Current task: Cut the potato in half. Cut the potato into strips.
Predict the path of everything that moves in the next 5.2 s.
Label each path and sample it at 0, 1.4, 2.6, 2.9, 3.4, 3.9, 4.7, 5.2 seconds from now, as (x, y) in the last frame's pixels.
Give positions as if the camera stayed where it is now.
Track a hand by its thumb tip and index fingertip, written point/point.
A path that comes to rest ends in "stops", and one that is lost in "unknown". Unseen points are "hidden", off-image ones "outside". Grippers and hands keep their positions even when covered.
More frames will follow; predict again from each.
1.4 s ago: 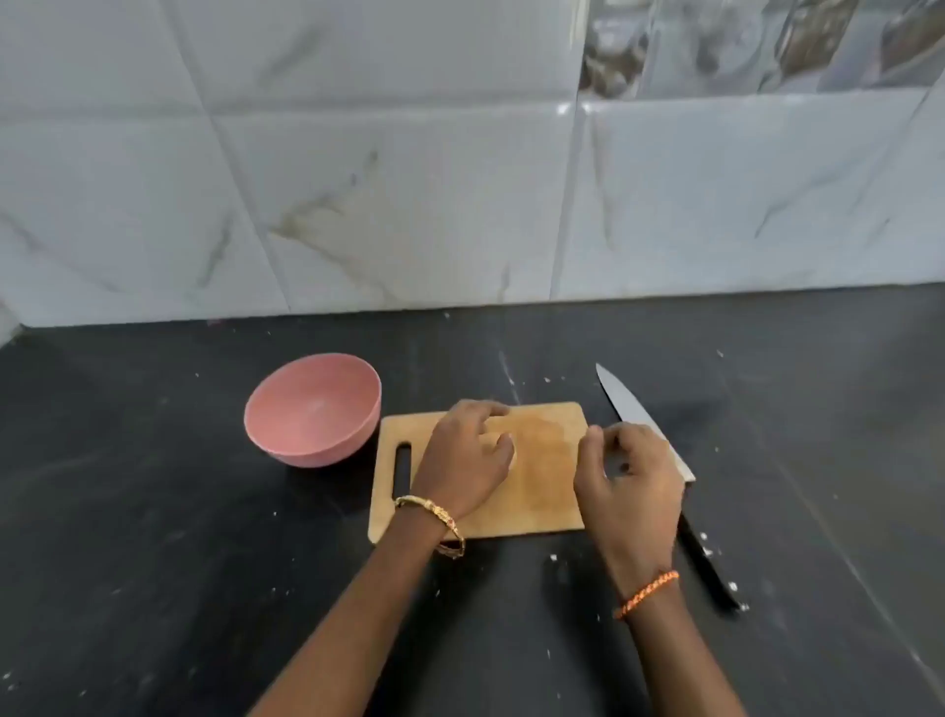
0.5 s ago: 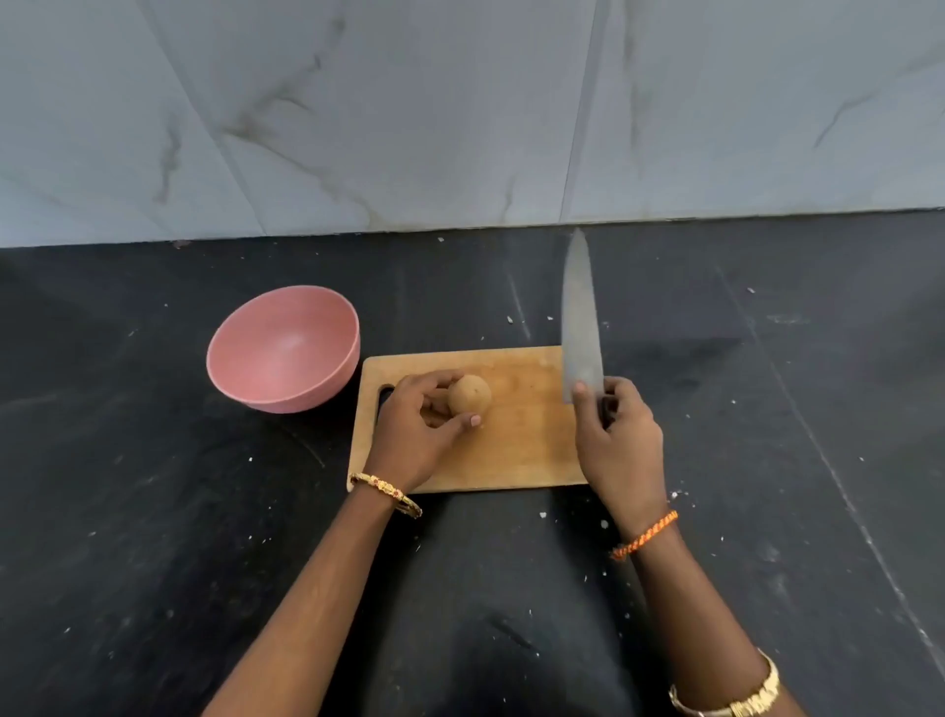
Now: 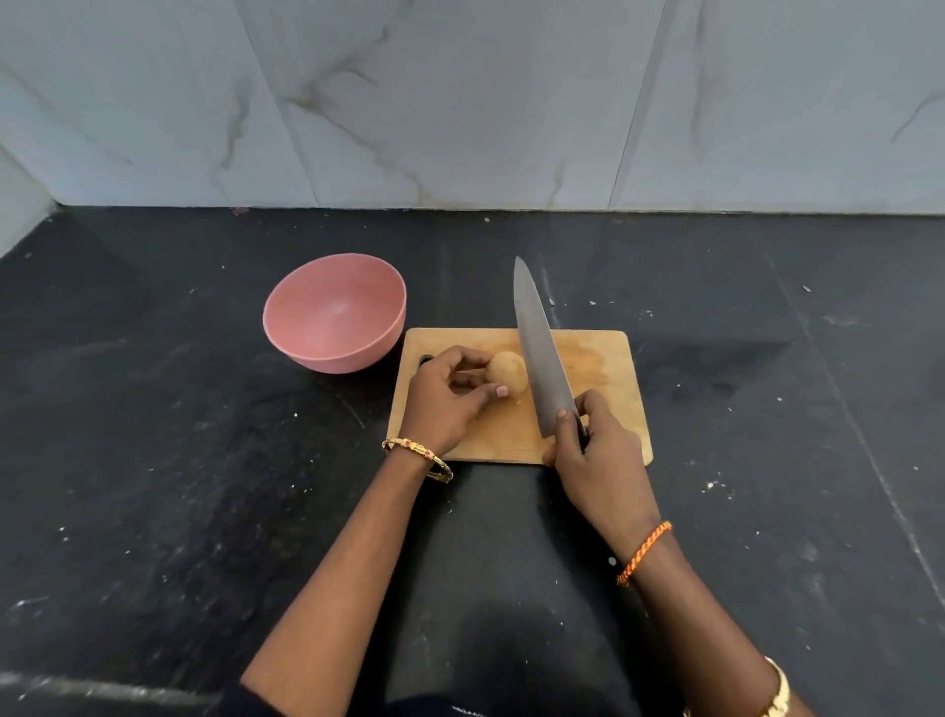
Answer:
large kitchen knife with black handle: (555, 396) (572, 420) (550, 425) (569, 455) (626, 395) (616, 391) (606, 399) (594, 337)
potato (whole, then one half): (505, 373) (539, 384) (539, 377) (539, 376) (557, 376) (553, 356) (494, 382) (520, 368)
potato half: hidden hidden hidden hidden (499, 374) (481, 365) (452, 351) (452, 349)
left hand: (508, 392)/(494, 362) (541, 395)/(528, 353) (529, 378)/(523, 352) (516, 385)/(517, 362) (522, 392)/(511, 335) (565, 371)/(554, 333) (444, 375)/(441, 317) (539, 388)/(535, 338)
right hand: (564, 406)/(565, 425) (575, 434)/(579, 452) (552, 460)/(555, 449) (582, 478)/(587, 495) (634, 404)/(638, 440) (622, 395)/(628, 430) (603, 411)/(615, 439) (598, 347)/(597, 382)

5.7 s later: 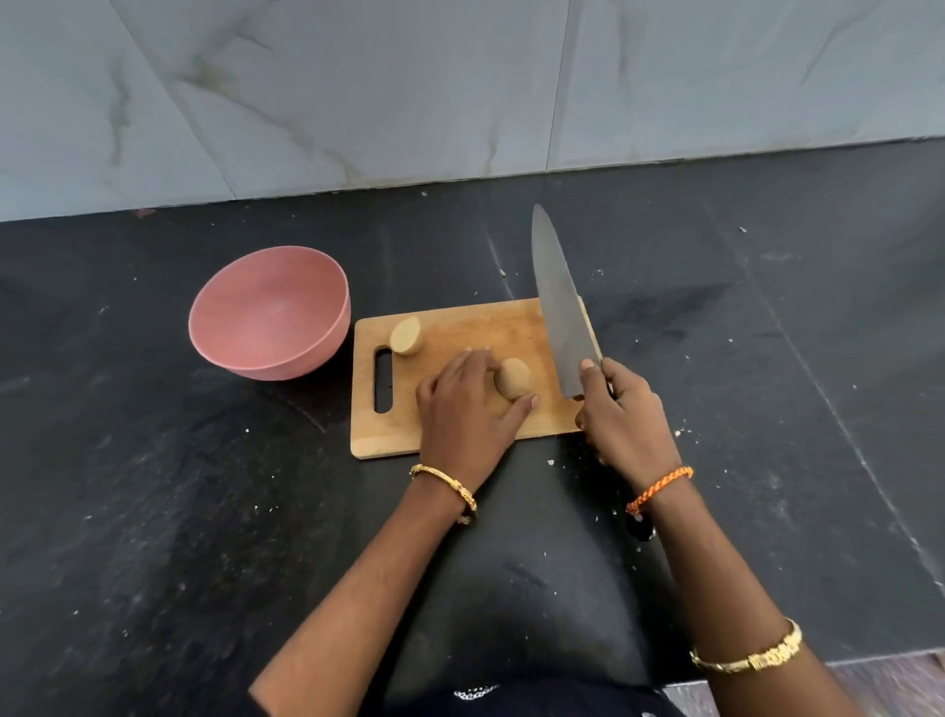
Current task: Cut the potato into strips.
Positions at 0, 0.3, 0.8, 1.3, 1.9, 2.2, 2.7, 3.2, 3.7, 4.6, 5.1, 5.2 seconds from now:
large kitchen knife with black handle: (576, 352) (570, 391) (552, 372) (546, 373) (597, 430) (559, 366) (545, 356) (560, 409) (562, 369) (548, 376) (590, 442) (596, 415)
potato (whole, then one half): (512, 378) (505, 358) stops
left hand: (534, 393)/(499, 357) (524, 370)/(508, 329) (522, 373)/(503, 329) (521, 372)/(503, 326) (519, 372)/(500, 326) (520, 374)/(501, 327) (518, 375)/(501, 328) (518, 372)/(502, 325) (518, 375)/(497, 331) stops
right hand: (584, 358)/(589, 401) (584, 394)/(594, 437) (561, 370)/(563, 408) (552, 375)/(555, 396) (605, 434)/(605, 466) (568, 370)/(568, 398) (552, 359)/(550, 375) (565, 419)/(570, 439) (570, 373)/(570, 400) (553, 381)/(555, 398) (597, 452)/(599, 482) (605, 427)/(613, 460)

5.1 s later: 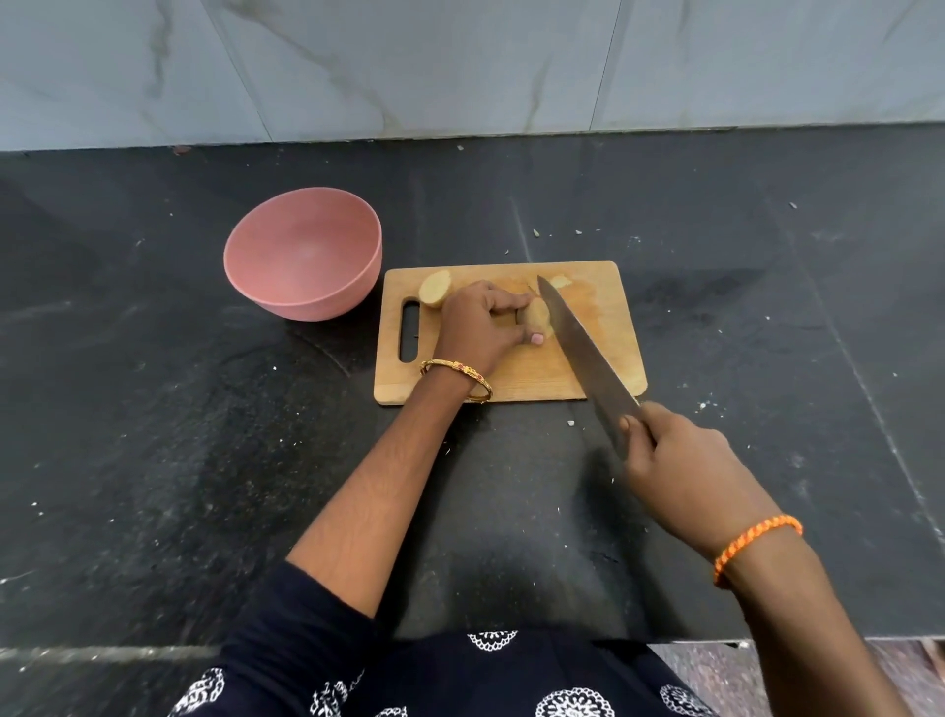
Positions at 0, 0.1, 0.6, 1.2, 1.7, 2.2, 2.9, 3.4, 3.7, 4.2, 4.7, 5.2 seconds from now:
large kitchen knife with black handle: (614, 404) (624, 376) (589, 357) (579, 342) (607, 409) (599, 337) (569, 320) (583, 385) (631, 422) (570, 330) stops
right hand: (620, 414)/(620, 444) (632, 388)/(637, 422) (597, 361)/(592, 382) (584, 346)/(583, 365) (614, 421)/(622, 454) (608, 344)/(616, 379) (574, 325)/(573, 329) (588, 398)/(590, 413) (639, 436)/(651, 477) (580, 335)/(576, 355) (582, 331)/(581, 345) (578, 330)/(572, 344)

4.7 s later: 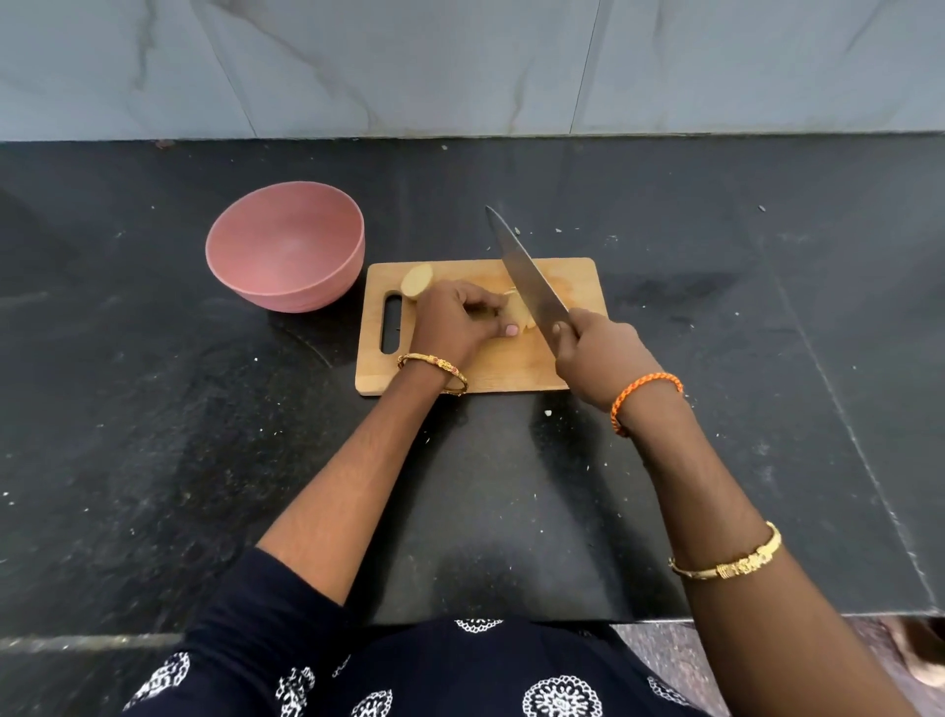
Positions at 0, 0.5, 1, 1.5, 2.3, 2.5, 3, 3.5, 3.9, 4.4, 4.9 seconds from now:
large kitchen knife with black handle: (551, 316) (546, 315) (548, 334) (543, 333) (542, 319) (541, 349) (558, 326) (539, 315) (552, 365) (545, 319) (530, 312)
right hand: (559, 323)/(558, 337) (555, 322)/(550, 336) (560, 342)/(557, 366) (555, 339)/(550, 363) (549, 323)/(545, 335) (547, 358)/(545, 370) (568, 332)/(567, 360) (548, 321)/(545, 334) (561, 375)/(560, 395) (556, 328)/(555, 355) (537, 320)/(538, 333)

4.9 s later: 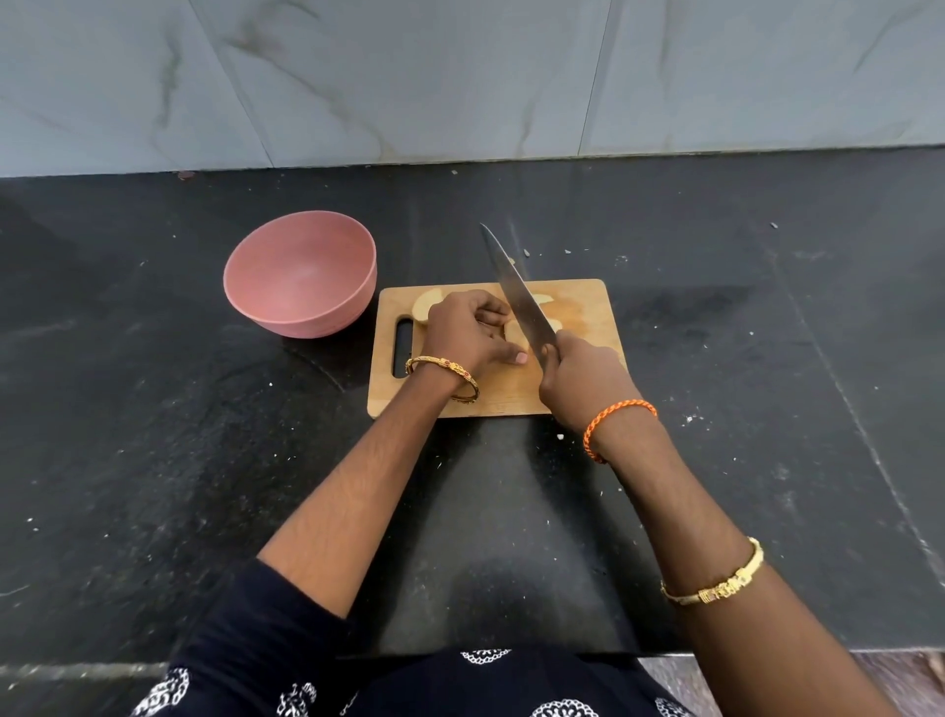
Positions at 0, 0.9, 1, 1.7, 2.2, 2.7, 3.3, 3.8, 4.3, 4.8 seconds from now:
large kitchen knife with black handle: (540, 336) (573, 363) (561, 364) (555, 361) (555, 363) (569, 373) (568, 359) (564, 355) (559, 356) (559, 368)
left hand: (532, 357)/(508, 315) (531, 359)/(509, 326) (528, 359)/(507, 328) (528, 356)/(508, 321) (529, 351)/(511, 323) (537, 346)/(521, 326) (531, 352)/(521, 326) (532, 351)/(519, 322) (533, 343)/(522, 330) (528, 347)/(519, 332)
right hand: (548, 344)/(549, 355) (582, 370)/(584, 399) (569, 370)/(572, 396) (562, 368)/(561, 391) (561, 373)/(571, 394) (578, 384)/(585, 406) (579, 363)/(582, 395) (572, 362)/(577, 390) (561, 363)/(563, 380) (561, 379)/(567, 396)

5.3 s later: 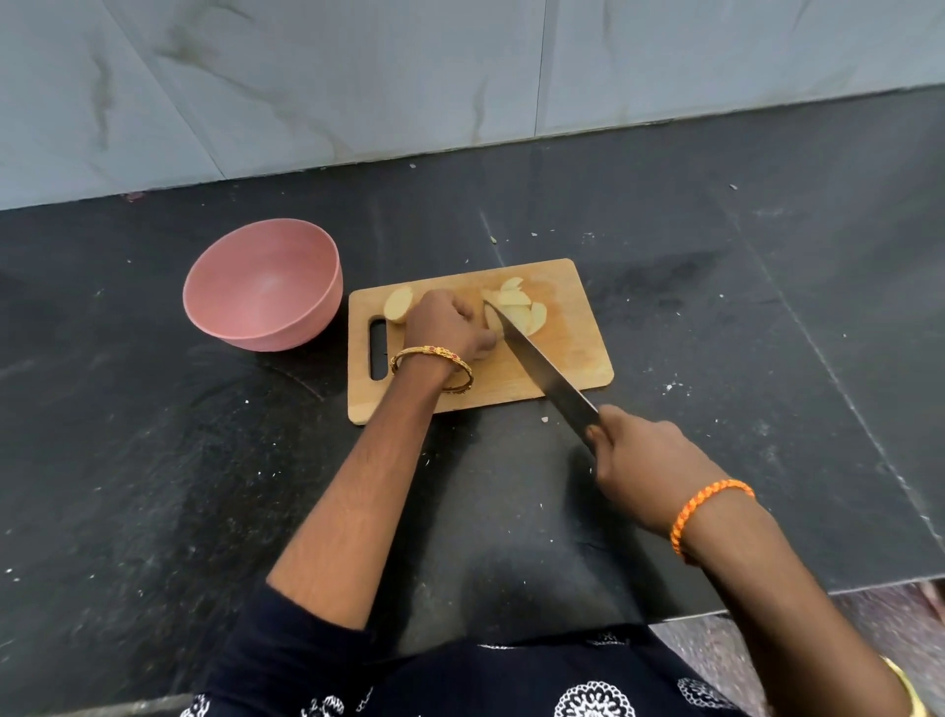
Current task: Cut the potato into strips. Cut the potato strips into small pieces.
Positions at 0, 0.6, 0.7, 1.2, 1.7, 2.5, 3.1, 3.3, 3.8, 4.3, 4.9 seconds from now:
large kitchen knife with black handle: (573, 405) (613, 372) (617, 365) (613, 350) (576, 300) (604, 272) (607, 306) (613, 332) (613, 324) (605, 341) (606, 345)
potato (whole, then one half): (493, 321) (481, 343) (481, 343) (481, 343) (481, 343) (481, 343) (481, 343) hidden hidden hidden hidden
stack of potato slices: (521, 315) (521, 315) (521, 315) (521, 315) (521, 315) (526, 314) (520, 315) (532, 326) (534, 329) (545, 333) (538, 327)
left hand: (502, 338)/(480, 316) (535, 277)/(552, 320) (540, 263)/(537, 325) (435, 248)/(447, 254) (567, 391)/(553, 378) (513, 292)/(533, 288) (523, 309)/(509, 294) (531, 324)/(521, 309) (539, 329)/(535, 307) (545, 318)/(533, 311) (559, 338)/(538, 307)
right hand: (587, 424)/(591, 443) (630, 373)/(632, 378) (630, 369)/(640, 382) (637, 372)/(657, 380) (591, 323)/(605, 338) (618, 293)/(641, 309) (620, 323)/(639, 344) (625, 348)/(644, 370) (624, 339)/(644, 361) (618, 355)/(633, 377) (618, 361)/(641, 382)

